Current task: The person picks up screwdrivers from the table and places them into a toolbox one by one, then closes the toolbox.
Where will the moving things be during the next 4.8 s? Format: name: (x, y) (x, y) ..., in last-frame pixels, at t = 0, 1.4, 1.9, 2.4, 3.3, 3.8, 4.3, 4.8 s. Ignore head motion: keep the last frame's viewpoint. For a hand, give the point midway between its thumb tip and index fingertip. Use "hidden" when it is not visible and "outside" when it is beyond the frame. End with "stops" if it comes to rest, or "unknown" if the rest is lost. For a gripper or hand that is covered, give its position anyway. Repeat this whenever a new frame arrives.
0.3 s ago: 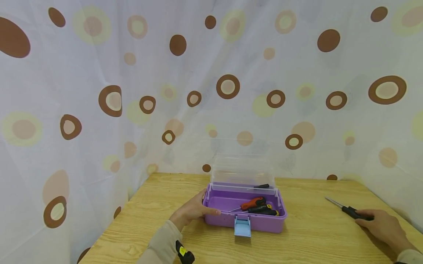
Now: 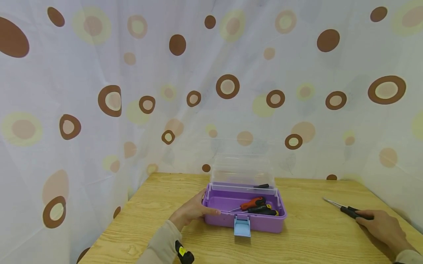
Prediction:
black-handled screwdriver: (346, 210) (352, 203) (349, 196) (340, 192) (321, 185) (308, 182) (289, 178) (277, 177)
right hand: (354, 214) (362, 200) (355, 193) unknown

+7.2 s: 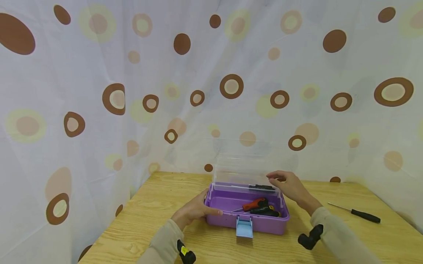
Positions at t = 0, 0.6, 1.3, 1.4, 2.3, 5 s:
right hand: (270, 176) (282, 174) (301, 174) (303, 174) (327, 179) unknown

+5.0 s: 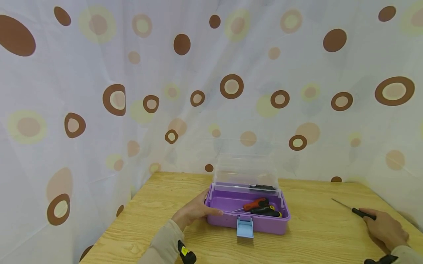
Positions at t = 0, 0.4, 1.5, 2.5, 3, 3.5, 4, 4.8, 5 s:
black-handled screwdriver: hidden hidden (353, 202) (340, 194) (326, 187) (313, 183) (297, 178) (274, 177) (271, 178)

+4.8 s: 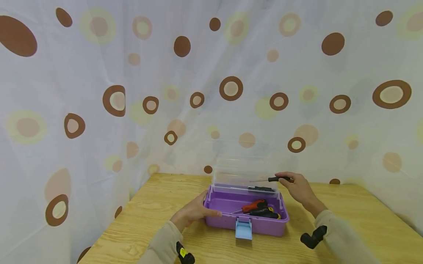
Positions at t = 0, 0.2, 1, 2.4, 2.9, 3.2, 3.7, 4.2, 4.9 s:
black-handled screwdriver: (273, 179) (270, 179) (260, 183) stops
left hand: (222, 197) (222, 197) (223, 196) (214, 177) (217, 169) stops
right hand: (279, 175) (276, 175) (269, 175) (283, 170) (283, 170) (278, 168) stops

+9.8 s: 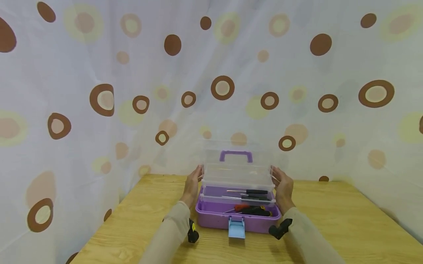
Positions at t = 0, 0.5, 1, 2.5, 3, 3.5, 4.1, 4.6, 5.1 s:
purple toolbox with clear lid: (237, 193) (238, 192) (238, 193) (238, 197) (238, 199) (238, 201) stops
left hand: (207, 165) (206, 165) (205, 166) (205, 174) (206, 179) (206, 185) (205, 192) stops
right hand: (277, 166) (277, 166) (279, 168) (281, 177) (280, 181) (277, 188) (278, 195) (278, 198) (279, 198)

